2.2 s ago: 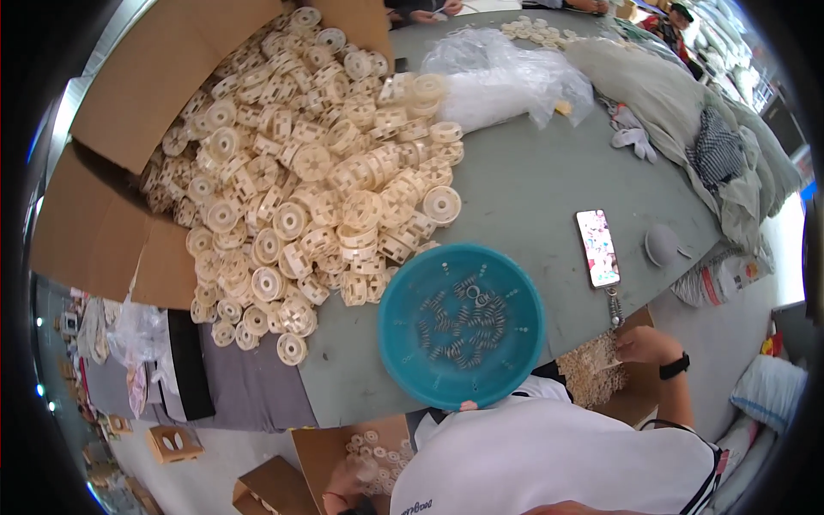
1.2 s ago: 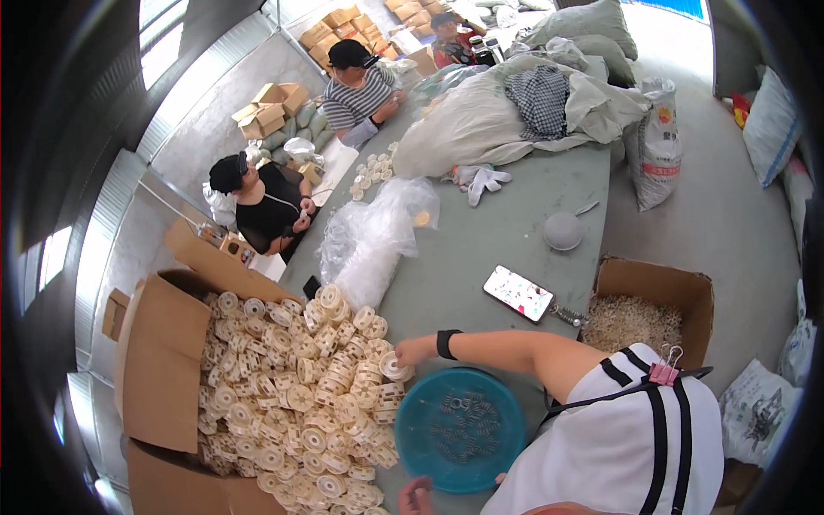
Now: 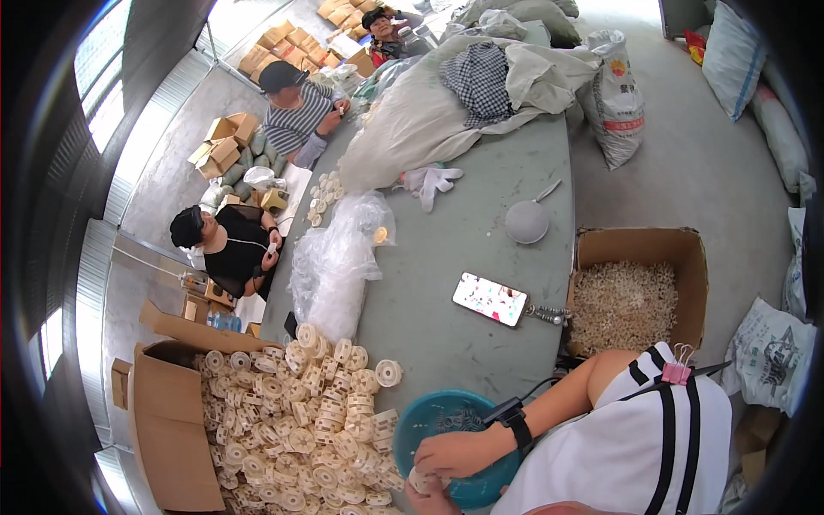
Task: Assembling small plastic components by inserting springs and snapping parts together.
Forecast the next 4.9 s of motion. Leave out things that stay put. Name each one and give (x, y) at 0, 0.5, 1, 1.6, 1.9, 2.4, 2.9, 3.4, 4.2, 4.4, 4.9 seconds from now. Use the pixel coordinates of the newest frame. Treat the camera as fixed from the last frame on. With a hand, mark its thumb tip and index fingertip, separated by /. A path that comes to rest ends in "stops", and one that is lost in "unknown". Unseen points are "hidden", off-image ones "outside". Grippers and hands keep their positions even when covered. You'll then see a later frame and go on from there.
cream plastic wheel housing: (421, 480) (431, 483) (432, 483) (421, 467) outside hidden hidden hidden hidden hidden hidden
cream plastic wheel housing: (388, 373) (388, 373) (388, 373) (388, 373) (388, 373) (388, 373) (390, 368) (437, 475) (427, 480) stops
cream plastic spoked insert: hidden hidden hidden (452, 462) (545, 370) hidden hidden hidden hidden hidden hidden
left hand: (434, 475)/(424, 468) (447, 474)/(436, 469) (447, 477)/(432, 469) (439, 474)/(432, 473) (437, 514)/(446, 509) outside outside (454, 468)/(439, 462) (451, 466)/(436, 463) (454, 466)/(435, 463) (432, 476)/(438, 466)
right hand: (440, 477)/(422, 473) (446, 478)/(435, 477) (447, 482)/(439, 476) (441, 454)/(443, 450) (533, 364)/(535, 356) (437, 379)/(429, 375) (404, 373)/(402, 374) (442, 471)/(433, 465) (441, 471)/(404, 474) (448, 472)/(422, 478) (448, 469)/(434, 472)

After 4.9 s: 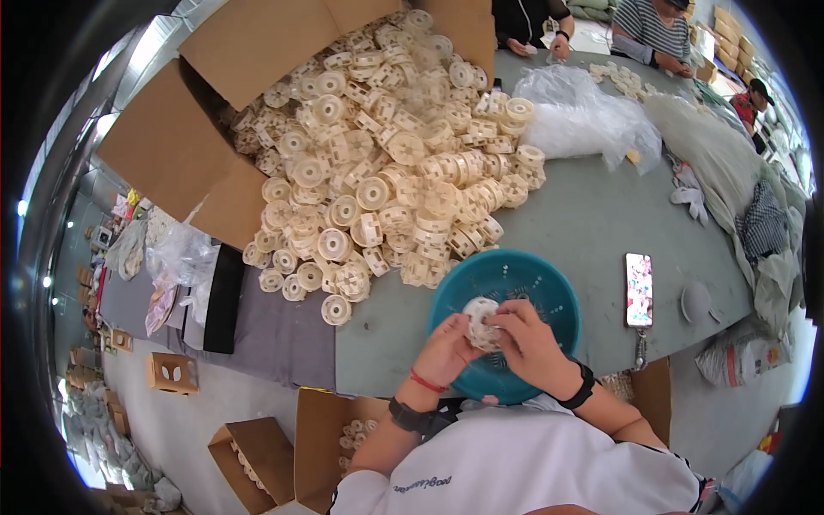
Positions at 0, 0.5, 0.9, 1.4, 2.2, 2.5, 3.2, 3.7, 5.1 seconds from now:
cream plastic wheel housing: (482, 322) (395, 390) hidden hidden hidden hidden hidden hidden hidden
cream plastic wheel housing: (416, 269) (416, 269) (416, 269) (413, 249) (491, 315) (488, 323) (472, 344) (500, 329) (487, 322)
left hand: (464, 316)/(480, 317) (386, 387)/(392, 389) (422, 311)/(405, 291) (424, 253)/(391, 231) (502, 329)/(486, 305) (497, 335)/(482, 303) (439, 337)/(456, 310) (481, 317)/(488, 306) (480, 332)/(481, 303)
right hand: (502, 335)/(495, 324) (623, 355)/(616, 344) (587, 332)/(583, 314) (552, 363)/(543, 340) (520, 325)/(523, 302) (508, 338)/(520, 320) (502, 338)/(498, 351) (526, 324)/(525, 328) (522, 337)/(516, 341)

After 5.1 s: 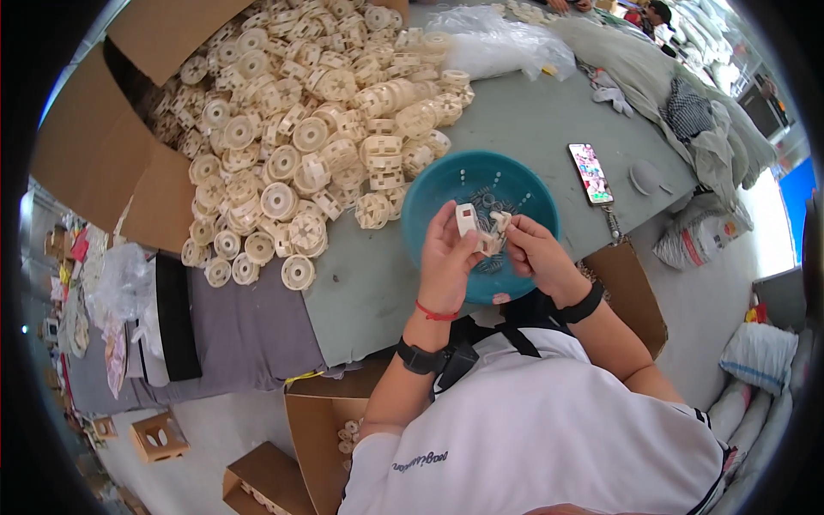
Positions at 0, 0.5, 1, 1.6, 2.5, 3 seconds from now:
cream plastic wheel housing: (467, 221) (384, 264) hidden hidden hidden hidden
cream plastic spoked insert: (494, 233) (558, 206) (635, 291) hidden hidden hidden
left hand: (467, 227)/(456, 203) (392, 275)/(388, 265) (341, 421)/(328, 427) (438, 299)/(437, 294) (508, 289)/(511, 303) (607, 265)/(596, 275)
right hand: (509, 224)/(504, 231) (579, 203)/(576, 211) (647, 286)/(650, 285) (587, 274)/(581, 282) (770, 258)/(765, 256) (757, 261)/(751, 254)

